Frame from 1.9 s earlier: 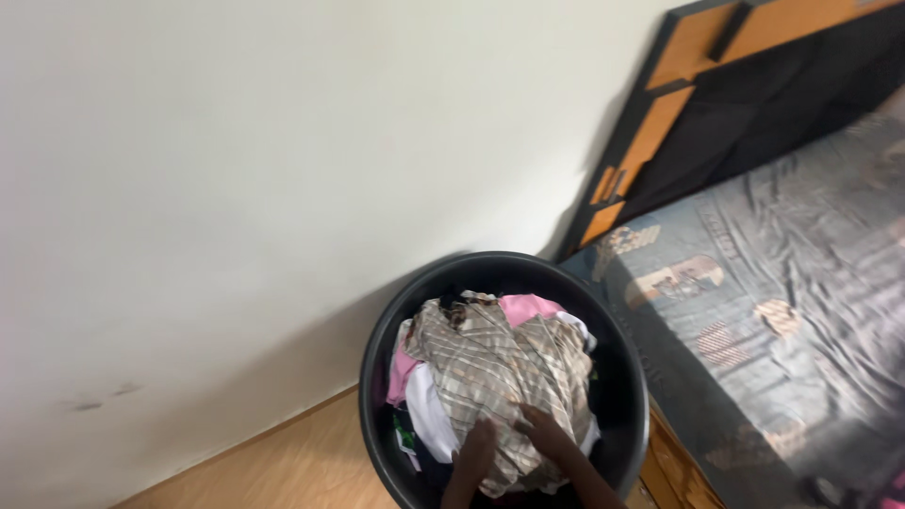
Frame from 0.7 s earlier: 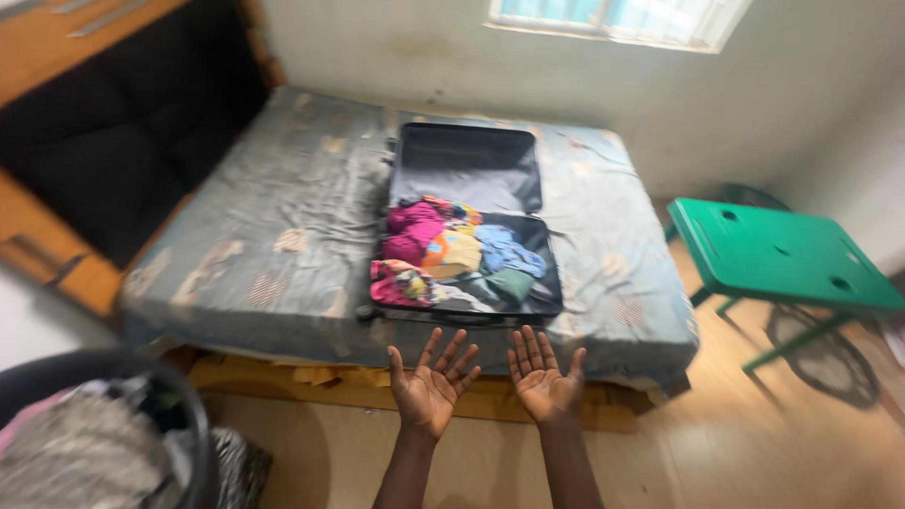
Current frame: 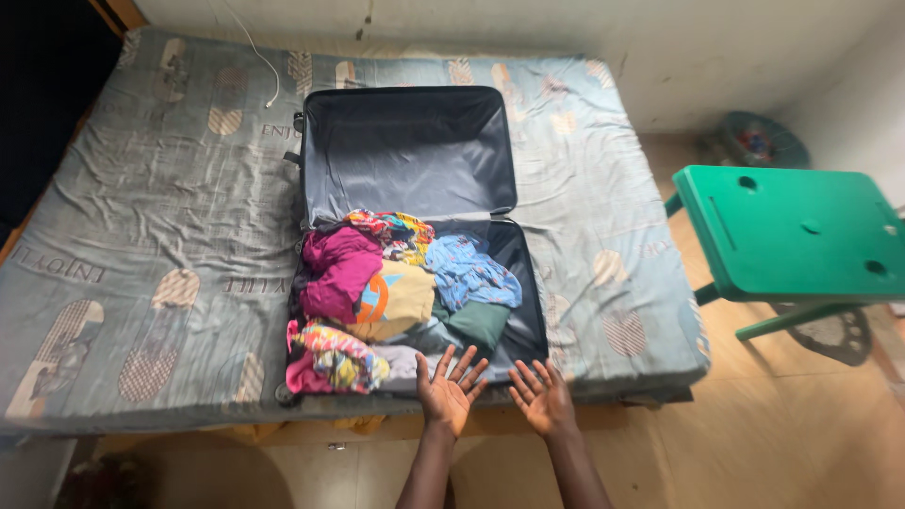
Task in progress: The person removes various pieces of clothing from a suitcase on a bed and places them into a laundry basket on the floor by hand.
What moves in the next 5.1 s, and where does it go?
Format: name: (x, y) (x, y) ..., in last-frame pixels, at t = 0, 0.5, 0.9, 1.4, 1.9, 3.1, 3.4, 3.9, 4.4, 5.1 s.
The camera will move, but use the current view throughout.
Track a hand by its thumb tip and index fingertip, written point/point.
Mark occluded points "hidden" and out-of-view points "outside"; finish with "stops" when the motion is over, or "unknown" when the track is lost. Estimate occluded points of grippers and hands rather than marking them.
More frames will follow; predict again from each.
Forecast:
light blue floral garment: (470, 274) (470, 270) (486, 259) (592, 271) (584, 261) outside outside outside outside outside
left hand: (416, 355)/(452, 345) (422, 312)/(443, 315) (459, 322)/(445, 329) (528, 261)/(525, 250) (533, 267)/(538, 258) outside outside unknown
right hand: (551, 362)/(535, 360) (485, 290)/(498, 277) (522, 274)/(510, 272) (669, 214)/(642, 220) (655, 164)/(620, 169) (478, 381)/(451, 406) (407, 480)/outside outside outside outside

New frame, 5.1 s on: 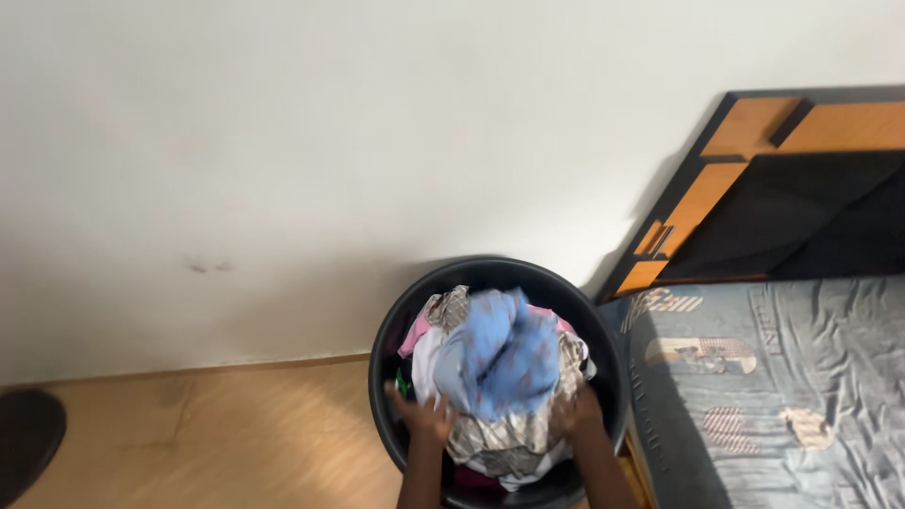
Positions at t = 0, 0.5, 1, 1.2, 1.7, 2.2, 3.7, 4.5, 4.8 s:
left hand: (385, 389)/(415, 393) (461, 347)/(469, 346) (429, 338)/(443, 342) (446, 362)/(488, 353) outside outside outside unknown
right hand: (586, 350)/(560, 350) (476, 376)/(506, 357) (548, 362)/(538, 365) (616, 429)/(571, 389) outside unknown

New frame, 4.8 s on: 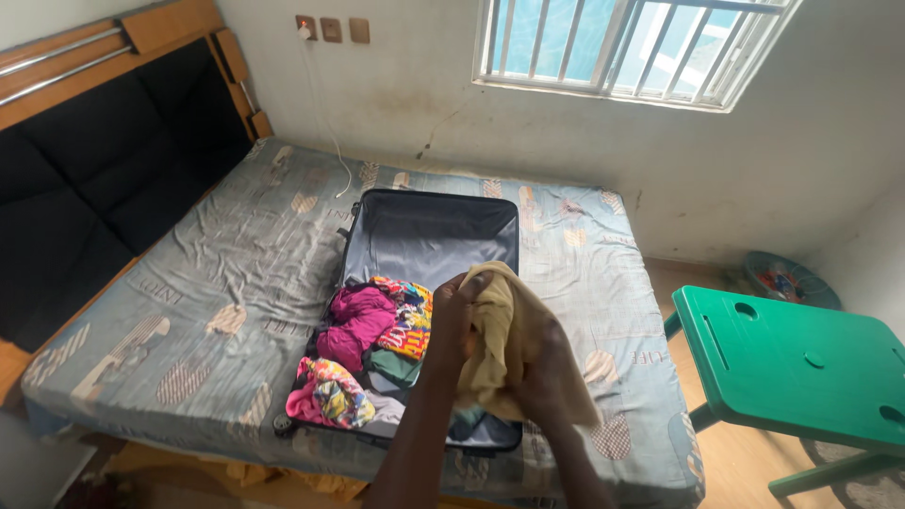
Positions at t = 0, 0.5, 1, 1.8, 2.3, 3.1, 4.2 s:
tan printed shirt: (506, 339) (451, 314) (428, 303) (403, 326) (442, 321) (437, 386) outside
left hand: (486, 275)/(498, 276) (396, 256)/(400, 248) (384, 266)/(400, 278) (353, 240)/(382, 244) (423, 339)/(427, 345) (249, 354)/(281, 337) unknown
right hand: (512, 356)/(534, 324) (500, 260)/(481, 262) (509, 257)/(492, 262) (444, 323)/(414, 331) (455, 288)/(438, 283) (580, 332)/(571, 314) outside

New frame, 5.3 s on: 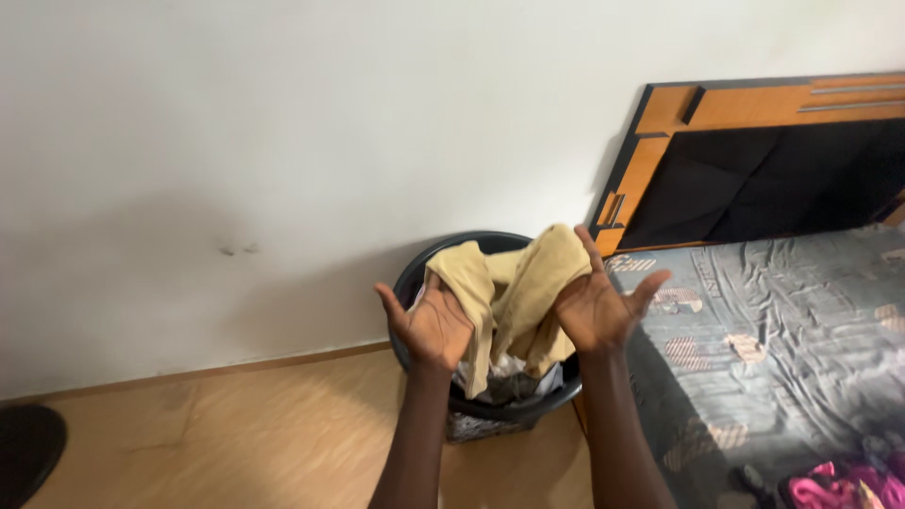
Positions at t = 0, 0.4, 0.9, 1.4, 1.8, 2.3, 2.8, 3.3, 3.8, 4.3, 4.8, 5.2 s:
tan printed shirt: (509, 300) (497, 253) (485, 302) stops
left hand: (377, 288)/(449, 254) (398, 247)/(451, 240) (475, 282)/(471, 290) (454, 260)/(483, 274) (551, 300)/(586, 316) outside outside outside outside outside outside outside
right hand: (672, 281)/(579, 231) (595, 249)/(561, 246) (487, 296)/(518, 286) (526, 297)/(526, 303) (625, 380)/(629, 376) outside outside outside outside outside outside outside

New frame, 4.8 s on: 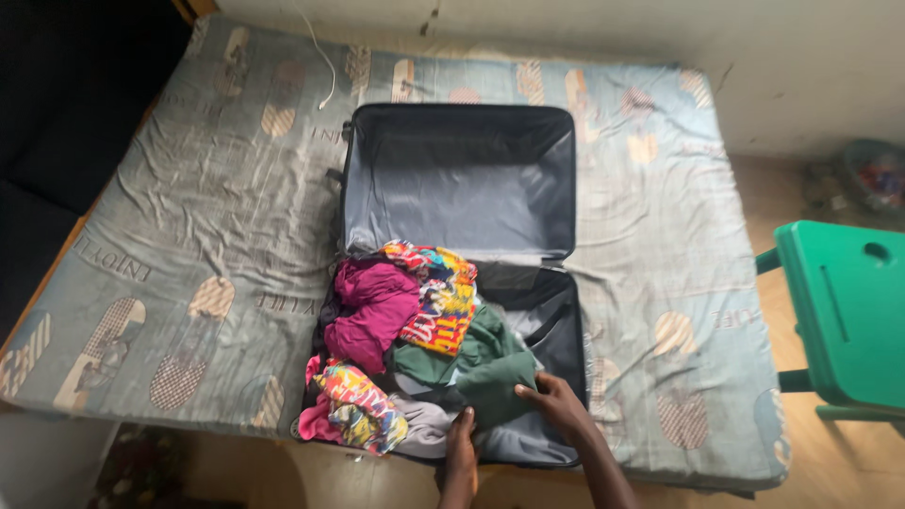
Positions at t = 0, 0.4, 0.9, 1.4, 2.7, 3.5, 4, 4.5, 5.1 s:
dark green shirt: (488, 372) (565, 395) outside outside outside outside outside outside hidden
left hand: (467, 404)/(473, 406) (516, 424)/(515, 404) outside outside outside outside outside unknown
right hand: (517, 390)/(515, 385) (638, 429)/(613, 401) (694, 467)/(662, 426) outside outside outside outside unknown

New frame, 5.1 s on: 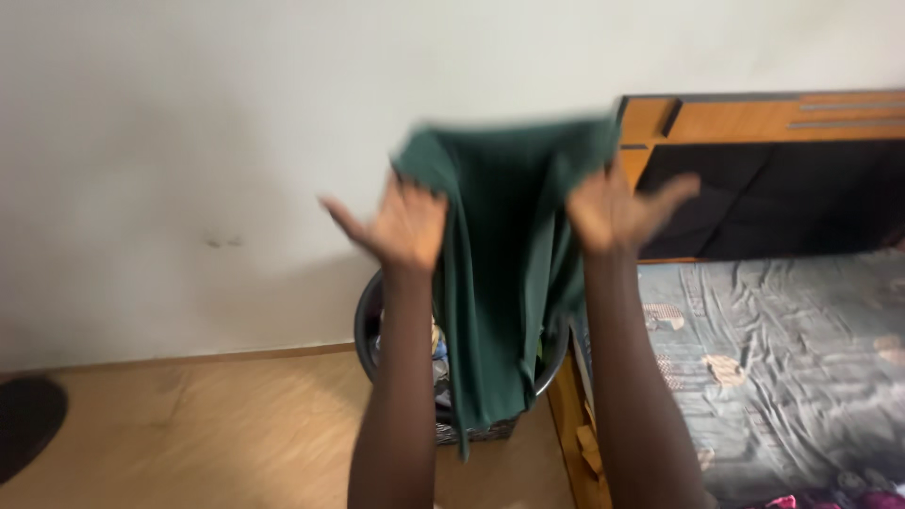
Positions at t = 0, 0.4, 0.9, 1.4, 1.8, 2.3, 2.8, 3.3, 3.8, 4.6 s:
dark green shirt: (502, 254) (462, 269) (465, 310) (456, 321) (456, 321) (456, 321) hidden hidden hidden hidden
left hand: (324, 198)/(406, 141) (343, 206)/(400, 180) (398, 314)/(423, 324) (438, 314)/(472, 323) outside/(675, 483) outside outside outside outside outside
right hand: (704, 181)/(611, 125) (588, 207)/(530, 195) (502, 327)/(503, 342) (552, 362)/(523, 358) outside outside outside outside outside outside

